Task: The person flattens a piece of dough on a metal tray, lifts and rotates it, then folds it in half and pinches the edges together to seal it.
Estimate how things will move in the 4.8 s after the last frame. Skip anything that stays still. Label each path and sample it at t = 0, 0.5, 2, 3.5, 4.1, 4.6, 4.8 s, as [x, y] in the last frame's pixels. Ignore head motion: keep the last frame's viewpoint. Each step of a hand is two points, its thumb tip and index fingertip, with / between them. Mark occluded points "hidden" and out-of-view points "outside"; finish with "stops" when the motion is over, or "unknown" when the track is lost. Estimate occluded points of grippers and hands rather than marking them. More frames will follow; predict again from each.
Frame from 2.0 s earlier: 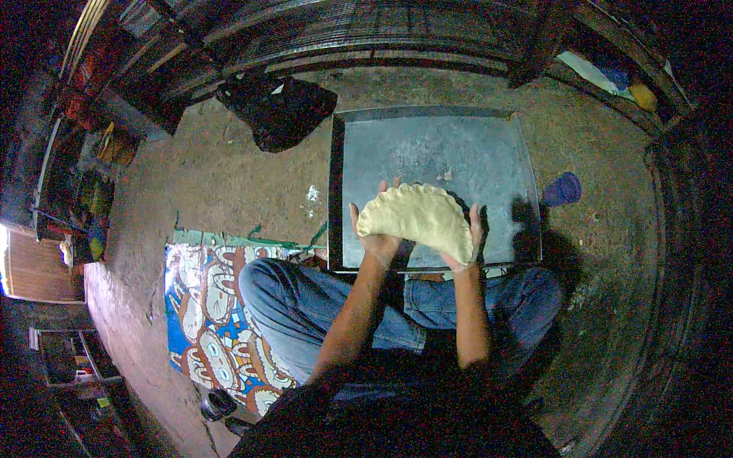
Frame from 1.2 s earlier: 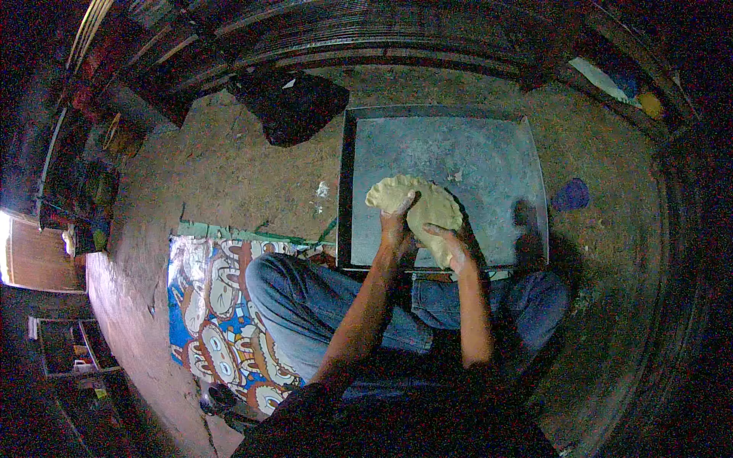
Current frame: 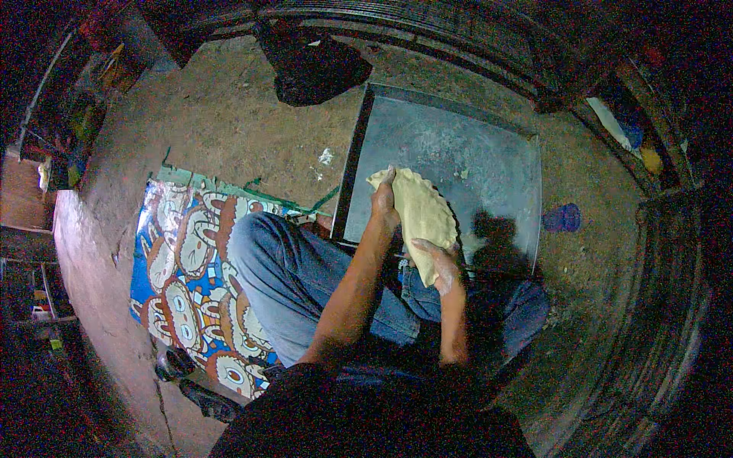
pale yellow dough: [421, 218] [420, 225] [428, 248] [413, 270] [417, 274] [408, 265] [418, 258]
left hand: [392, 169]/[408, 171] [391, 167]/[406, 171] [433, 172]/[438, 182] [394, 157]/[394, 172] [371, 143]/[374, 163] [337, 119]/[333, 148] [332, 128]/[336, 163]
right hand: [414, 241]/[426, 227] [412, 259]/[420, 246] [465, 283]/[428, 262] [404, 348]/[401, 326] [412, 358]/[416, 335] [448, 357]/[457, 337] [462, 342]/[475, 323]

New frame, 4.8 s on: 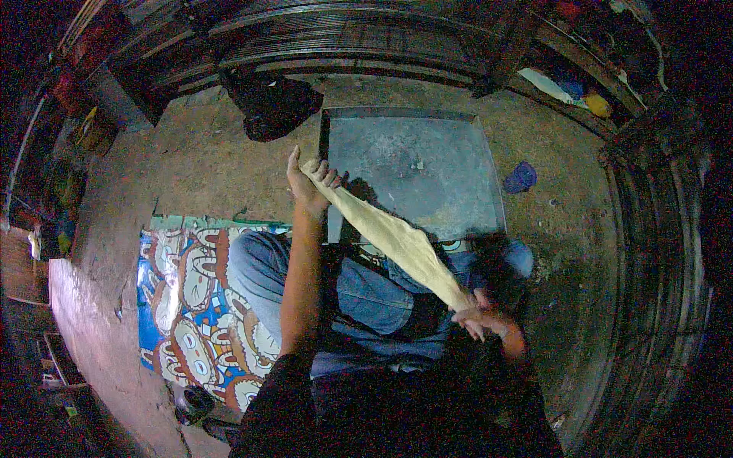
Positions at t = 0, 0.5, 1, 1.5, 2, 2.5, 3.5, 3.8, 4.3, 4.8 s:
pale yellow dough: [395, 239] [395, 218] [405, 216] [415, 228] [398, 216] [412, 206] [435, 202] [442, 211] [464, 240] [403, 161]
left hand: [299, 147]/[307, 174] [292, 162]/[309, 184] [310, 159]/[325, 184] [378, 166]/[415, 167] [380, 195]/[389, 149] [433, 230]/[421, 184] [424, 260]/[409, 190] [447, 255]/[430, 195] [476, 280]/[455, 193] [423, 159]/[420, 131]
right hand: [461, 310]/[468, 292] [469, 256]/[470, 233] [477, 231]/[476, 210] [407, 237]/[414, 184] [393, 204]/[412, 185] [371, 200]/[390, 184] [426, 139]/[461, 157] [433, 137]/[472, 168] [446, 168]/[486, 192] [414, 219]/[409, 146]

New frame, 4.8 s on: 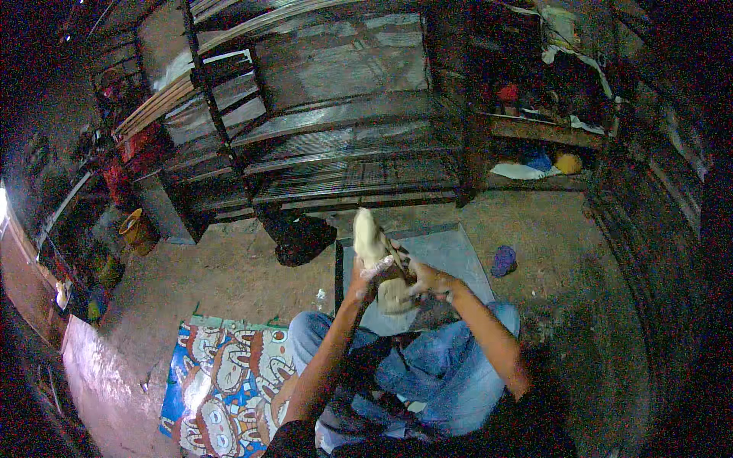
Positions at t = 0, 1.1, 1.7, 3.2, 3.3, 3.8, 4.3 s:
pale yellow dough: [383, 263] [386, 288] [382, 288] [420, 291] [419, 290] [411, 279] [399, 288]
left hand: [393, 258]/[391, 241] [365, 244]/[377, 250] [366, 244]/[371, 264] [429, 306]/[425, 292] [429, 304]/[425, 290] [425, 279]/[419, 279] [403, 263]/[400, 269]
right hand: [396, 301]/[388, 254] [392, 329]/[392, 297] [387, 324]/[393, 278] [406, 276]/[417, 282] [404, 273]/[415, 280] [416, 255]/[409, 259] [406, 280]/[409, 280]

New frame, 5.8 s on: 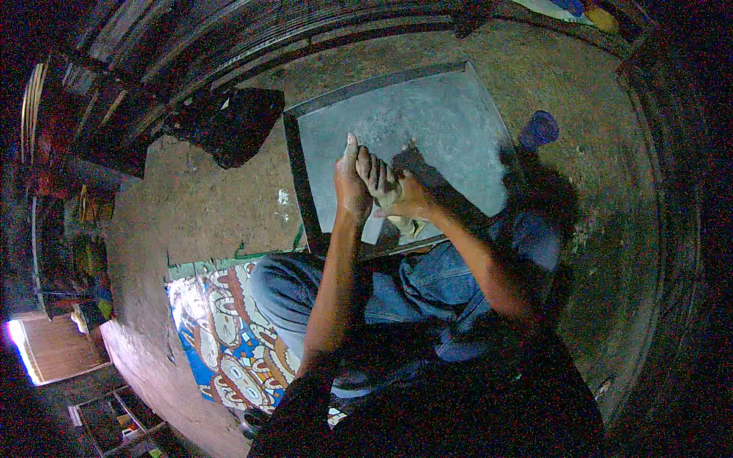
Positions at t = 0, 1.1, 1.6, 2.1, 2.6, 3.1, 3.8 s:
pale yellow dough: [389, 196] [392, 178] [388, 184] [385, 187] [355, 193] [362, 189] [394, 170]
left hand: [344, 136]/[357, 172] [391, 151]/[382, 136] [394, 159]/[383, 161] [396, 166]/[390, 171] [349, 167]/[347, 168] [346, 156]/[349, 164] [390, 180]/[377, 157]
right hand: [380, 213]/[398, 158] [401, 155]/[400, 152] [382, 196]/[391, 160] [396, 228]/[398, 181] [362, 226]/[383, 190] [364, 213]/[372, 172] [383, 179]/[393, 149]

